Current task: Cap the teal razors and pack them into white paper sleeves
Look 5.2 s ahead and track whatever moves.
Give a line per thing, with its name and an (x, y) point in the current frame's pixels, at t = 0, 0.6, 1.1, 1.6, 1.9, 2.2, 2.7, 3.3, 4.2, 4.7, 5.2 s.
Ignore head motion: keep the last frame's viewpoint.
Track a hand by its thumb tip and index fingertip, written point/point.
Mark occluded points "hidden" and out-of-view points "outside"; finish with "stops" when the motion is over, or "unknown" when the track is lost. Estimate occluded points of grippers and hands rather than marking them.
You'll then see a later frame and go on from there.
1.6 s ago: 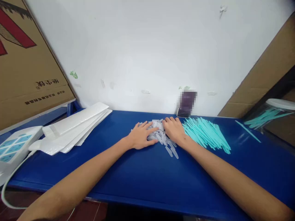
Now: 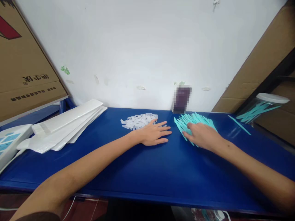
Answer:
teal razor: hidden (177, 149) (167, 160) (167, 160) (167, 160) (166, 158) (162, 161) stops
teal razor: hidden (177, 148) (170, 154) (166, 153) (169, 155) (169, 155) (163, 154) (162, 153) (166, 157) (162, 155) (162, 158)
teal razor: hidden (178, 147) (171, 153) (168, 151) (166, 150) (165, 149) (164, 147) (164, 146) (164, 148) (161, 151) (163, 153)
teal razor: hidden (179, 147) (173, 152) (170, 150) (171, 147) (169, 146) (166, 145) stops
teal razor: hidden (180, 147) (174, 152) (172, 150) (174, 147) (172, 145) (169, 143) stops
left hand: (169, 141)/(174, 135) (148, 122)/(151, 126) (150, 147)/(154, 141) (152, 156)/(154, 151) (152, 155)/(156, 152) (152, 157)/(154, 152) (151, 142)/(142, 147) (150, 144)/(149, 144) (152, 159)/(156, 153) (148, 142)/(152, 141) (149, 143)/(151, 143)
right hand: (185, 132)/(190, 133) (187, 154)/(194, 157) (167, 145)/(174, 145) (169, 150)/(173, 150) (169, 146)/(175, 148) (167, 149)/(170, 149) (169, 157)/(171, 158) (163, 153)/(166, 155) (167, 146)/(166, 148) (164, 152)/(164, 153) (164, 147)/(164, 152)

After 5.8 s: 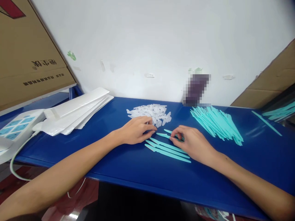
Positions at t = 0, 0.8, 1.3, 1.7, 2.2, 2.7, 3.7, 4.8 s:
teal razor: (172, 138) (173, 146) stops
teal razor: (177, 135) (177, 133) (172, 137) (172, 141) (171, 141) (174, 143) stops
teal razor: hidden hidden hidden hidden hidden hidden (187, 123) (176, 141)
left hand: (154, 132)/(156, 131) (154, 132)/(157, 131) (155, 137)/(159, 132) (157, 151)/(166, 131) (155, 159)/(164, 135) (156, 160)/(164, 134) (157, 138)/(162, 129) (160, 152)/(168, 132)
right hand: (172, 138)/(173, 141) (176, 133)/(177, 135) (173, 134)/(172, 137) (169, 141)/(167, 133) (167, 144)/(164, 135) (177, 130)/(174, 128) (188, 125)/(190, 127) (196, 123)/(199, 126)

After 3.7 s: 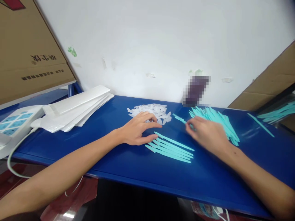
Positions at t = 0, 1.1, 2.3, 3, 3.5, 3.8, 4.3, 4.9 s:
teal razor: (187, 123) (176, 141) stops
teal razor: hidden (192, 124) (178, 140) stops
teal razor: hidden hidden (198, 122) (179, 140) stops
left hand: (158, 137)/(162, 129) (160, 150)/(168, 131) (161, 141)/(166, 130) (155, 131)/(160, 126) (154, 127)/(160, 126) (154, 128)/(160, 129) (155, 129)/(160, 130) (157, 134)/(164, 123)
right hand: (187, 125)/(189, 128) (194, 124)/(197, 127) (196, 121)/(197, 124) (175, 135)/(177, 137) (200, 120)/(203, 122) (200, 123)/(202, 124) (198, 122)/(203, 127) (181, 135)/(183, 137)

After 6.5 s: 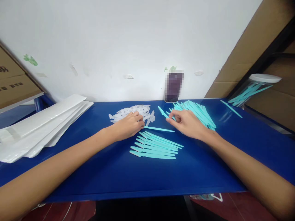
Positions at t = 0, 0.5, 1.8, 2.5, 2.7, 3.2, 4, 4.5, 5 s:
teal razor: (169, 117) (167, 127) (164, 133) (166, 132) (167, 133) (162, 126) (158, 128) (165, 126) (162, 132)
left hand: (143, 127)/(142, 128) (151, 122)/(150, 123) (147, 151)/(156, 138) (137, 130)/(142, 127) (138, 131)/(141, 129) (137, 119)/(136, 111) (144, 128)/(144, 126) (139, 126)/(141, 122) (137, 128)/(136, 128)
right hand: (168, 119)/(171, 123) (166, 124)/(170, 130) (161, 132)/(162, 131) (165, 131)/(167, 132) (167, 133)/(170, 136) (162, 126)/(163, 127) (160, 127)/(159, 129) (166, 124)/(167, 127) (162, 133)/(165, 134)

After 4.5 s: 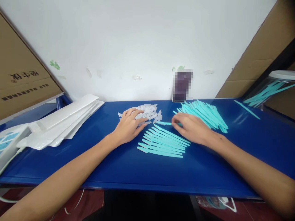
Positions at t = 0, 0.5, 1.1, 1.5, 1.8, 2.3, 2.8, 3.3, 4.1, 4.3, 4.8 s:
teal razor: (170, 136) (170, 136) (170, 136) (170, 136) (170, 136) (170, 136) (170, 134) (167, 124) (165, 128) (165, 128) (164, 124)
teal razor: (172, 134) (171, 133) (169, 122) (167, 124) (164, 123) (171, 127) stops
teal razor: (171, 124) (169, 130) stops
left hand: (146, 124)/(148, 120) (144, 126)/(143, 126) (145, 118)/(143, 118) (146, 118)/(145, 118) (148, 121)/(147, 120) (145, 124)/(146, 119) (144, 123)/(146, 121) (148, 122)/(148, 119) (145, 116)/(147, 109) (144, 117)/(148, 114) (143, 113)/(139, 117)
right hand: (173, 122)/(174, 126) (169, 131)/(171, 132) (170, 123)/(171, 125) (168, 124)/(168, 126) (168, 124)/(168, 126) (171, 124)/(172, 128) (172, 136)/(173, 137) (169, 125)/(170, 127) (168, 129)/(167, 130) (168, 129)/(166, 130) (168, 126)/(163, 123)

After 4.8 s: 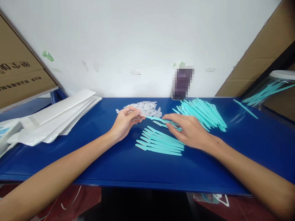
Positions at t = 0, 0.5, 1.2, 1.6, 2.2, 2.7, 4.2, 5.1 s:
teal razor: (164, 122) (165, 125) (175, 114) (174, 119) (170, 125) stops
teal razor: (172, 125) (172, 125) (172, 125) (172, 125) (169, 129) (171, 126) (166, 127) (168, 128)
left hand: (143, 110)/(138, 113) (151, 120)/(144, 124) (142, 114)/(141, 119) (143, 116)/(142, 121) (147, 124)/(155, 120) (147, 121)/(150, 117) (149, 123)/(151, 121) (145, 124)/(149, 122)
right hand: (168, 124)/(162, 120) (166, 127)/(161, 123) (172, 114)/(173, 118) (170, 119)/(171, 121) (165, 133)/(168, 135) (170, 125)/(173, 129) (166, 127)/(167, 130) (171, 137)/(171, 138)

